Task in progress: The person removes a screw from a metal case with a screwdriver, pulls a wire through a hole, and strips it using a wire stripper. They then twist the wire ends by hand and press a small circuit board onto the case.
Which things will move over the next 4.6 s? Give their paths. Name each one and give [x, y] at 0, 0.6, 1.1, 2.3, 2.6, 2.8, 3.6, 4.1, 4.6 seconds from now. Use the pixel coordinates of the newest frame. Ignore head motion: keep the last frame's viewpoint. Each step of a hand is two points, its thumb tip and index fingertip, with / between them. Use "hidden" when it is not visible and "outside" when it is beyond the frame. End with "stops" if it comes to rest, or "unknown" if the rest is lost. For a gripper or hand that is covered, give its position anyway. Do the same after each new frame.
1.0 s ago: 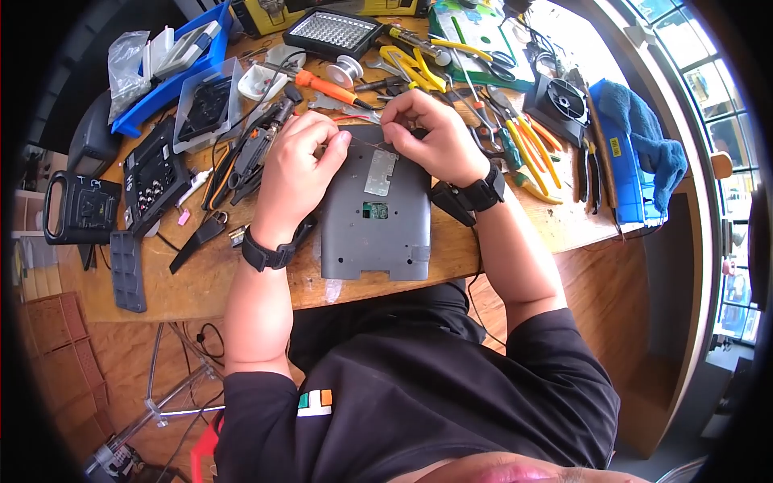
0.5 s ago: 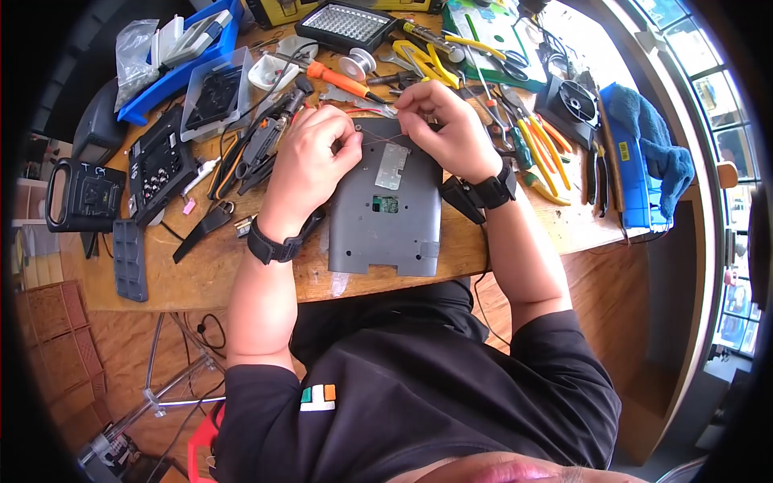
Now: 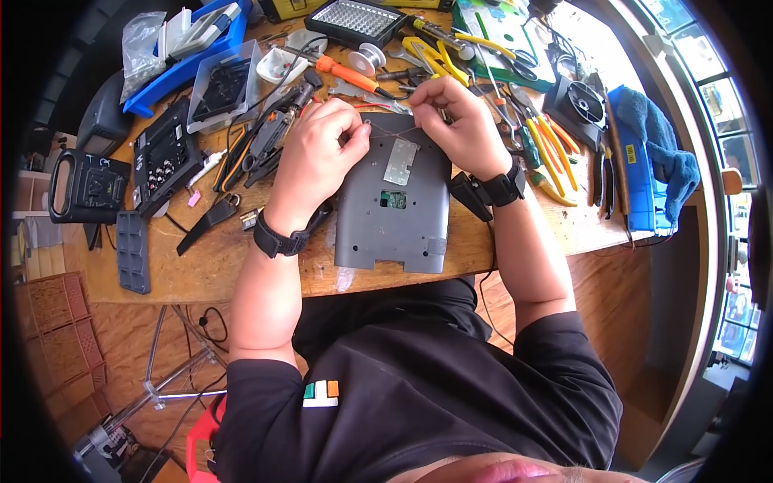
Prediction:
thin copper wire: [391, 133] [392, 134] [400, 138] [401, 117] [394, 112] [394, 112] [401, 137] [401, 138] [394, 138]
left hand: [365, 131]/[353, 133] [356, 111]/[344, 124] [379, 139]/[381, 127] [387, 146]/[385, 138] [384, 140]/[382, 132] [383, 142]/[381, 133] [388, 142]/[387, 135] [384, 136]/[386, 127] [381, 137]/[381, 127]
right hand: [416, 110]/[413, 99] [432, 92]/[432, 80] [416, 115]/[408, 110] [417, 112]/[411, 108] [412, 116]/[410, 109] [412, 113]/[410, 107] [419, 127]/[418, 117] [418, 145]/[424, 139] [407, 141]/[408, 134]

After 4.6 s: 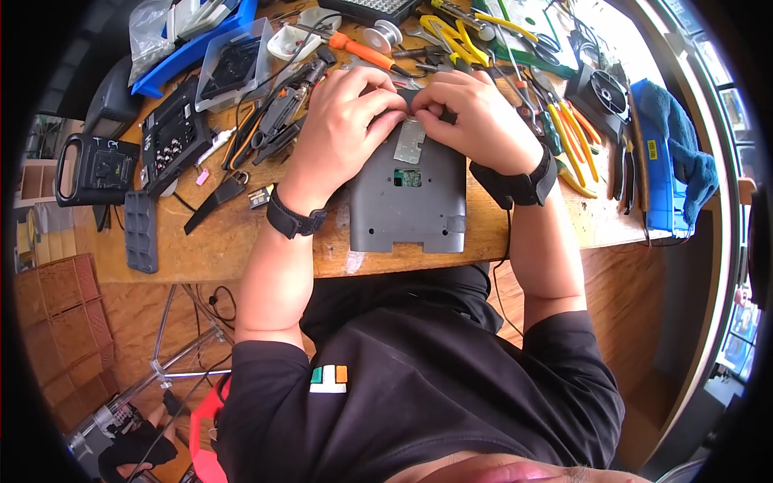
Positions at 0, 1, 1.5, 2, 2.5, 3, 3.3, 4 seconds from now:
thin copper wire: [409, 115] [373, 94] [374, 94] [378, 90] [376, 90] [376, 86] [376, 81] [381, 83]
left hand: [396, 114]/[396, 104] [342, 83]/[342, 80] [345, 82]/[343, 78] unknown
right hand: [423, 119]/[425, 111] [407, 103]/[416, 98] [406, 107]/[417, 99] [407, 110]/[421, 105] [410, 104]/[424, 99] [411, 100]/[422, 95] [411, 96]/[420, 89] [414, 94]/[427, 92]

